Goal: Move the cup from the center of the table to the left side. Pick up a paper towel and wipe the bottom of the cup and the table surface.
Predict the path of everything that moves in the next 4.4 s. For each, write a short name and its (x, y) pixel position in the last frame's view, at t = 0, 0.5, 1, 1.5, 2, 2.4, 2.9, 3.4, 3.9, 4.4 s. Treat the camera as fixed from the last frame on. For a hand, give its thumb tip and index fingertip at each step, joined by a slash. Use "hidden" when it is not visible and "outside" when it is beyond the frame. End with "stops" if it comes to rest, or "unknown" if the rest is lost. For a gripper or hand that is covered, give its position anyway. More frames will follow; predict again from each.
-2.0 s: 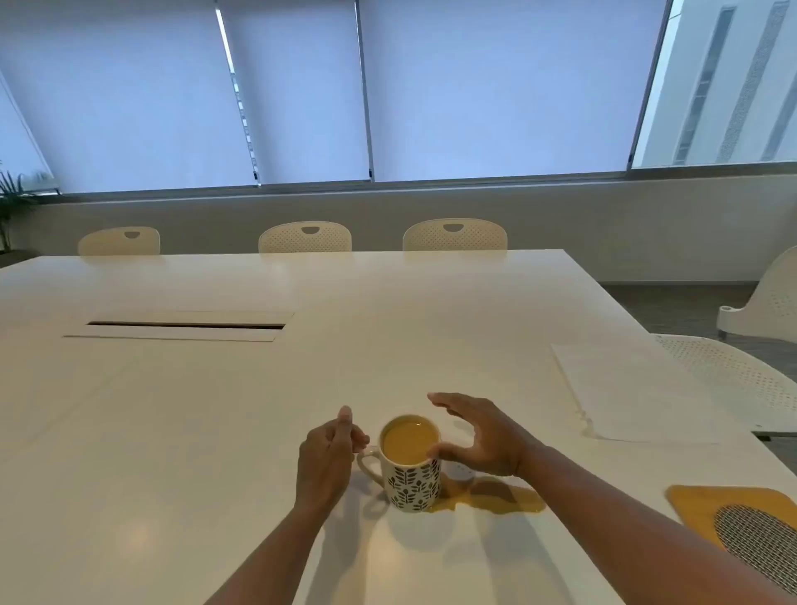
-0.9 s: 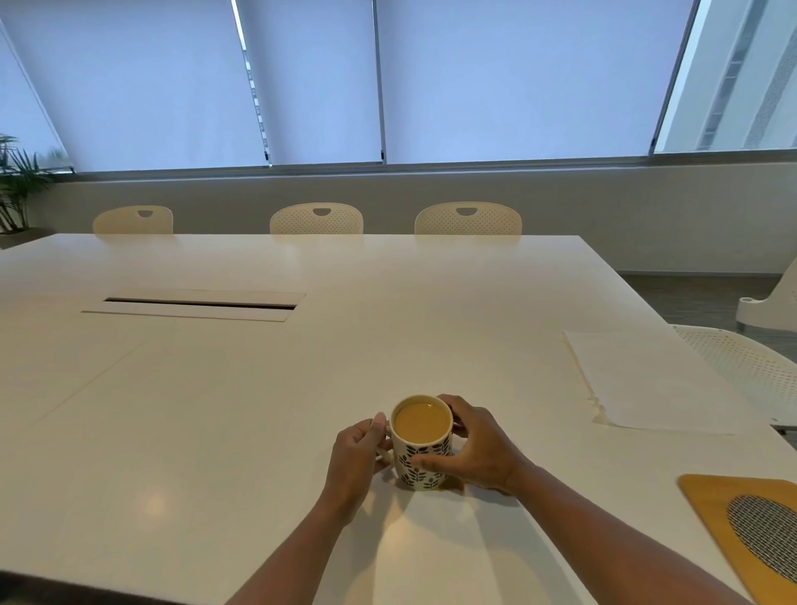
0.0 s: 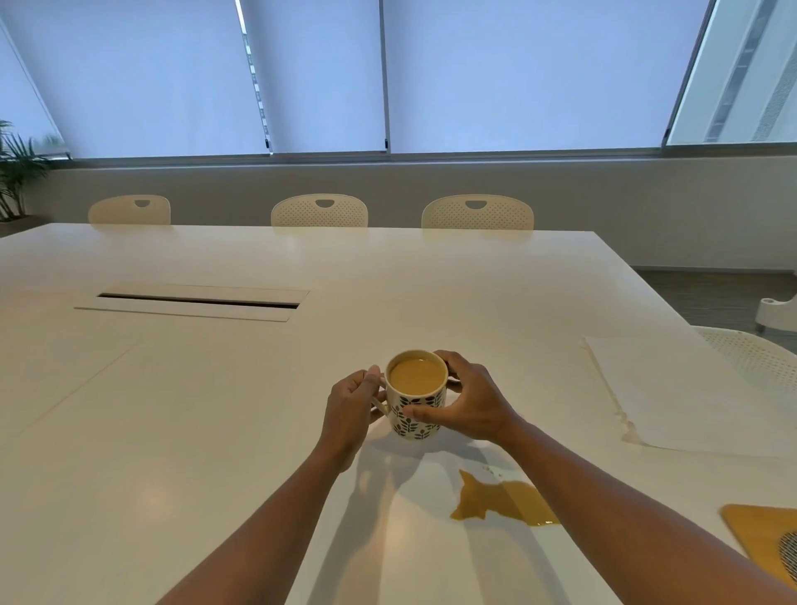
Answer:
leaf-patterned mug: (416, 395) (398, 370) stops
left hand: (373, 368)/(391, 391) (359, 347)/(372, 368) (357, 355)/(368, 373) (356, 354)/(369, 375) (374, 301)/(375, 306) (480, 315)/(474, 326) (563, 359)/(552, 377) (598, 386)/(592, 388) (626, 418)/(614, 401) (632, 425)/(622, 406)
right hand: (406, 408)/(421, 358) (388, 380)/(403, 339) (385, 385)/(398, 345) (387, 386)/(401, 346) (447, 343)/(461, 324) (516, 338)/(530, 331) (605, 369)/(616, 363) (635, 428)/(652, 404) (644, 443)/(649, 430) (662, 437)/(655, 440)

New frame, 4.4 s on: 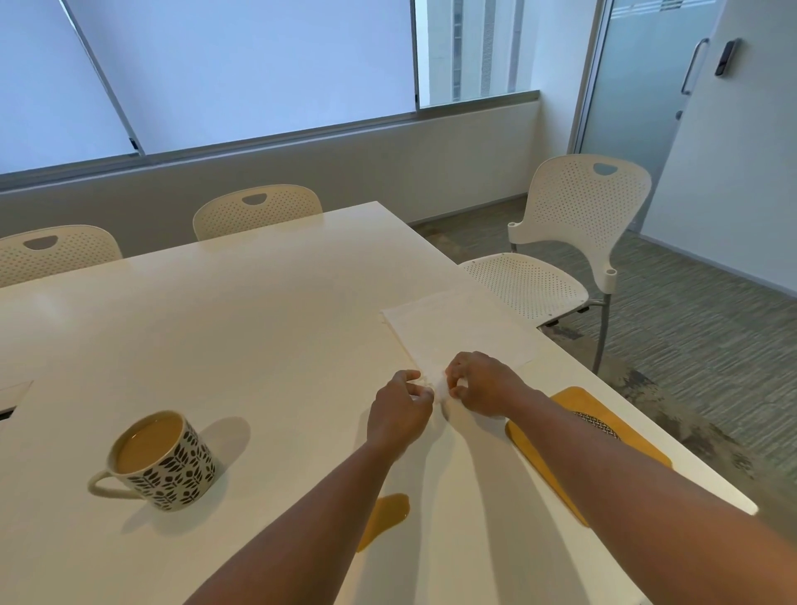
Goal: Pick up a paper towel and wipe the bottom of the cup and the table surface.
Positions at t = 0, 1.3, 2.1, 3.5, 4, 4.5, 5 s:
white paper towel: (455, 334) (446, 355) (424, 345) (418, 362) (411, 372) (378, 352) (335, 338)
left hand: (427, 387)/(419, 371) (413, 356)/(410, 345) (385, 302)/(414, 315) (401, 340)/(403, 334) (358, 363)/(369, 348) (340, 357)/(328, 342) (284, 334)/(269, 322)
right hand: (453, 386)/(450, 390) (458, 290)/(457, 292) (426, 383)/(419, 324) (410, 335)/(419, 327) (421, 346)/(414, 348) (389, 314)/(380, 323) (319, 342)/(338, 324)

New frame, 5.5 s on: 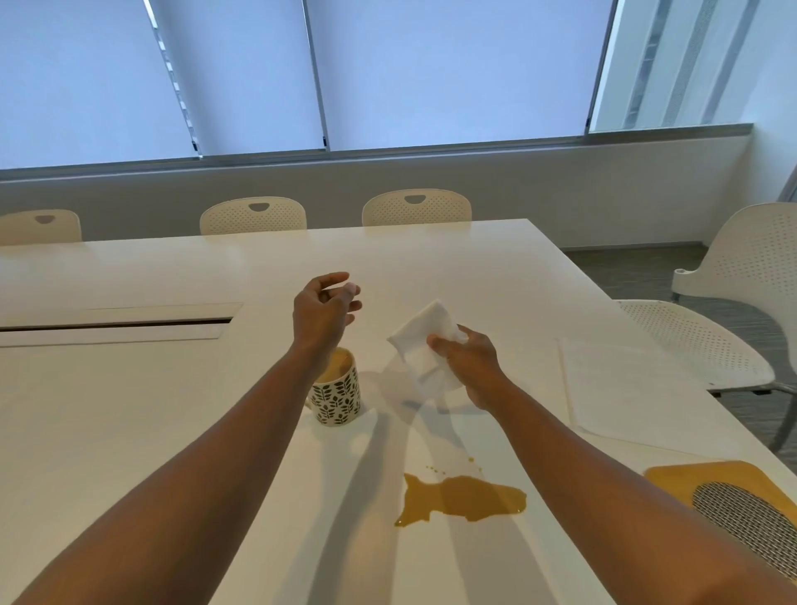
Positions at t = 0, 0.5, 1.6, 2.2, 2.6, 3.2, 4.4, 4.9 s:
leaf-patterned mug: (335, 388) (335, 388) (331, 383) (332, 383) (334, 382) (338, 355) (330, 343) (348, 328)
white paper towel: (426, 347) (388, 361) (369, 366) (378, 370) (374, 368) (383, 377) (370, 355) (384, 353)
left hand: (348, 283)/(344, 273) (280, 312)/(277, 312) (295, 361)/(314, 376) (305, 373)/(308, 379) (308, 371)/(308, 376) (315, 344)/(308, 350) (300, 333)/(300, 337) (320, 316)/(318, 317)
right hand: (433, 337)/(438, 327) (389, 349)/(395, 340) (373, 373)/(358, 371) (377, 371)/(373, 369) (379, 372)/(369, 372) (381, 382)/(377, 368) (376, 369)/(364, 352) (359, 363)/(358, 345)

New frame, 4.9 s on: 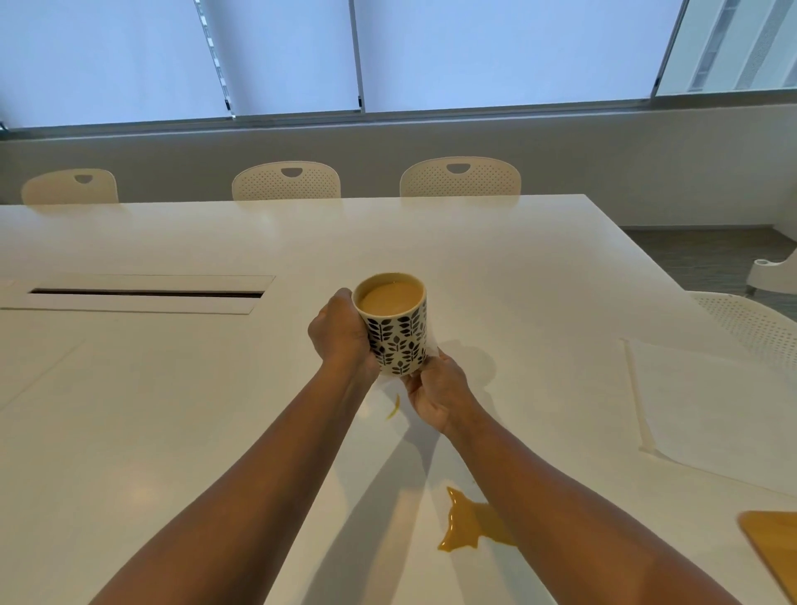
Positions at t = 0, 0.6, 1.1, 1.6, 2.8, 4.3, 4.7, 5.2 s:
leaf-patterned mug: (394, 324) (374, 319) (379, 327) (388, 328) (393, 345) (367, 340) (385, 345) (404, 334)
white paper towel: (430, 351) (410, 385) (427, 367) hidden (435, 330) (413, 328) (423, 347) (420, 370)
left hand: (360, 305)/(359, 308) (344, 304)/(341, 306) (348, 312)/(345, 314) (355, 307)/(354, 309) (361, 327)/(356, 334) (334, 322)/(333, 328) (355, 325)/(349, 329) (373, 309)/(365, 314)
right hand: (400, 360)/(401, 339) (413, 378)/(408, 363) (425, 365)/(421, 345) (400, 366)/(392, 350) (425, 338)/(418, 322) (405, 326)/(401, 306) (405, 342)/(391, 327) (395, 360)/(385, 351)

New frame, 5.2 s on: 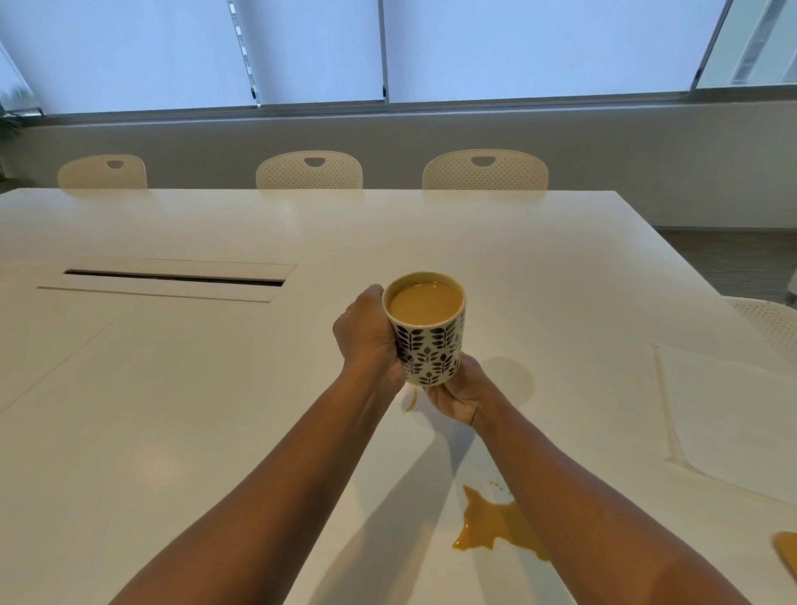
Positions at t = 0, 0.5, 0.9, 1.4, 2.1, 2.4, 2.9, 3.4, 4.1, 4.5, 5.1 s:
leaf-patterned mug: (426, 329) (409, 322) (408, 329) (405, 333) (396, 334) (399, 326) (385, 325) (382, 326) (386, 345) (387, 367) (387, 373)
white paper towel: (441, 366) (437, 391) (468, 365) (456, 350) (449, 373) (432, 380) (400, 428) (419, 384) (439, 416) (455, 418) (461, 431)
left hand: (396, 302)/(388, 307) (380, 300)/(372, 305) (377, 307)/(371, 312) (373, 313)/(369, 318) (365, 317)/(362, 320) (368, 307)/(364, 311) (354, 307)/(355, 307) (351, 309)/(352, 309) (357, 329)/(353, 335) (358, 353)/(356, 359) (357, 358)/(357, 365)
right hand: (415, 355)/(405, 345) (431, 375)/(416, 364) (458, 367)/(448, 354) (444, 340)/(432, 335) (439, 374)/(437, 363) (433, 377)/(424, 371) (417, 429)/(387, 416) (427, 385)/(417, 367) (453, 410)/(430, 414) (470, 409)/(446, 415) (473, 421)/(447, 423)

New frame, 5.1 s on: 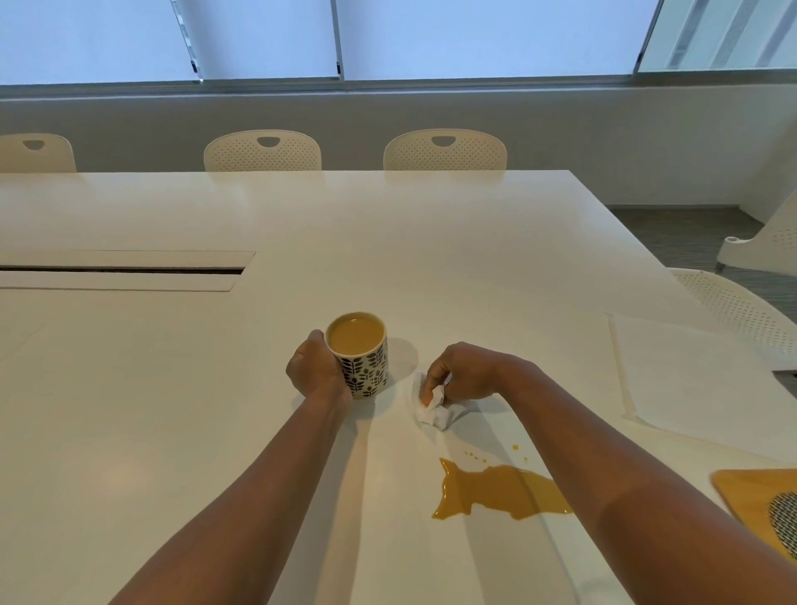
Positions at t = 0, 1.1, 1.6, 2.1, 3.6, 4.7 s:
white paper towel: (435, 407) (435, 422) (450, 461) (524, 460) (496, 446) (492, 478)
left hand: (328, 342)/(327, 349) (296, 396)/(310, 379) (343, 442)/(344, 408) (362, 454)/(352, 413) stops
right hand: (446, 396)/(421, 400) (449, 410)/(428, 403) (461, 448)/(431, 441) (515, 453)/(509, 425) (507, 436)/(488, 422) (485, 482)/(489, 459)

